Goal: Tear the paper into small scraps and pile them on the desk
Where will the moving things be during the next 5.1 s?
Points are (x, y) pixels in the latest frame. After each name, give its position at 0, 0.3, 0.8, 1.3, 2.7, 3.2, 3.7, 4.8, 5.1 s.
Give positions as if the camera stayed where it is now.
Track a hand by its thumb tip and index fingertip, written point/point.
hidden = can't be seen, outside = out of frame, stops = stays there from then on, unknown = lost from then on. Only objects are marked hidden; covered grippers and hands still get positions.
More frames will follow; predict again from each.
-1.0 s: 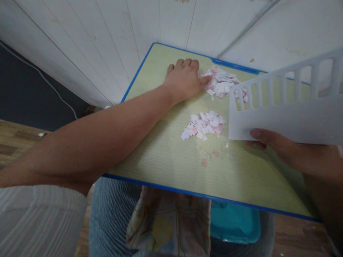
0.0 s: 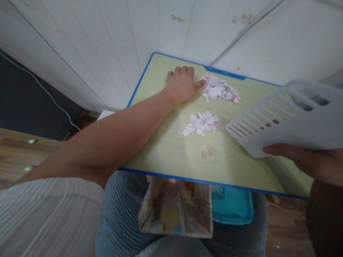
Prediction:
white slotted plastic panel: (292, 121) (281, 131) (245, 132) (242, 156) hidden (271, 106) (263, 115) (250, 127) (246, 148)
left hand: (205, 80)/(201, 76) (199, 76)/(195, 68) (195, 66)/(193, 62) (194, 63)/(190, 61) (194, 73)/(192, 73) (193, 76)/(190, 78) (193, 76)/(192, 77) (195, 76)/(193, 81) (195, 77)/(194, 78)
right hand: (260, 144)/(265, 130) (252, 146)/(258, 141) (227, 150)/(228, 138) (219, 166)/(224, 168) unknown

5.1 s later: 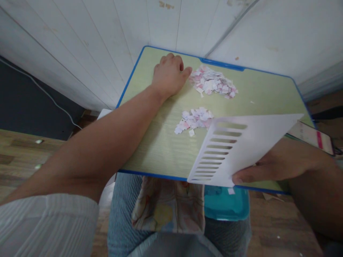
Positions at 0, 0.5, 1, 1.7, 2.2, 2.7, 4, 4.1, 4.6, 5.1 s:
white slotted plastic panel: (238, 146) (253, 101) (255, 102) (236, 138) (237, 135) (237, 134) (238, 110) (248, 105) stops
small pile of torn paper scraps: (194, 120) (194, 120) (194, 120) (194, 120) (194, 120) (194, 120) (194, 120) (194, 120) (181, 131) (182, 131)
right hand: (229, 181)/(219, 173) (208, 129)/(217, 144) (205, 134)/(217, 148) (226, 173)/(219, 170) (228, 173)/(208, 162) (226, 172)/(214, 164) (208, 137)/(212, 148) (210, 131)/(213, 146) stops

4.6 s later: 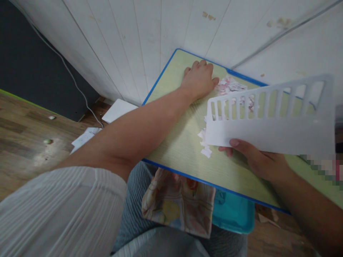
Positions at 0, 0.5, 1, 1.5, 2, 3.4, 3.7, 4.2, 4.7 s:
white slotted plastic panel: (273, 121) (275, 120) (278, 116) (281, 118) (285, 115) (277, 123) (276, 124) (278, 124) (283, 121)
small pile of torn paper scraps: (204, 133) (206, 133) (210, 131) (211, 129) (208, 124) stops
right hand: (227, 139)/(229, 154) (228, 138)/(231, 153) (237, 135)/(240, 149) (237, 134)/(238, 150) (244, 135)/(245, 151) (233, 146)/(244, 162) (232, 145)/(242, 160) (247, 146)/(249, 150) (247, 145)/(253, 135)

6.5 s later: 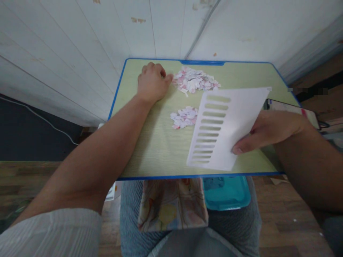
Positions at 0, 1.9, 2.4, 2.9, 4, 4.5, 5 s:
white slotted plastic panel: (224, 127) hidden (220, 139) (210, 129) (252, 48) (232, 75) (219, 78)

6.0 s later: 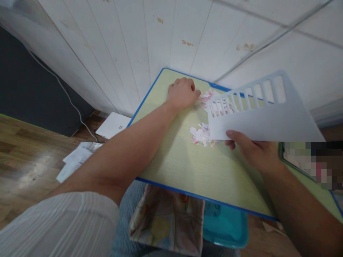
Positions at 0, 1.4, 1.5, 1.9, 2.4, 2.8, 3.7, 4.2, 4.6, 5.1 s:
white slotted plastic panel: (260, 114) (252, 119) (252, 119) (249, 118) (246, 118) (249, 117) (252, 115) stops
small pile of torn paper scraps: (202, 134) (197, 136) (195, 136) (197, 137) (195, 140) (196, 140) (197, 143) (199, 145) (199, 146) (199, 147)
right hand: (225, 131)/(231, 142) (214, 135)/(224, 154) (214, 137)/(224, 154) (212, 134)/(224, 154) (212, 137)/(224, 154) (213, 137)/(226, 155) (218, 136)/(226, 152) (217, 136)/(225, 150) (217, 141)/(229, 153) (217, 138)/(229, 153)

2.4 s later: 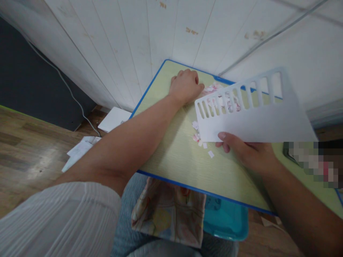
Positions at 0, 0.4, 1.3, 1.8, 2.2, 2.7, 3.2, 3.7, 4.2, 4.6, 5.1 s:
white slotted plastic panel: (252, 112) (255, 111) (259, 109) (261, 109) (259, 110) (261, 111) (265, 106) stops
small pile of torn paper scraps: (198, 134) (199, 135) (200, 137) (201, 139) (201, 140) (202, 142) (203, 138) stops
right hand: (215, 131)/(226, 149) (216, 131)/(229, 150) (221, 131)/(229, 147) (221, 131)/(228, 145) (220, 136)/(232, 149) (220, 133)/(232, 149) (224, 128)/(234, 143) (221, 128)/(230, 146) (223, 127)/(231, 144) (222, 128)/(232, 146) (224, 131)/(238, 149)

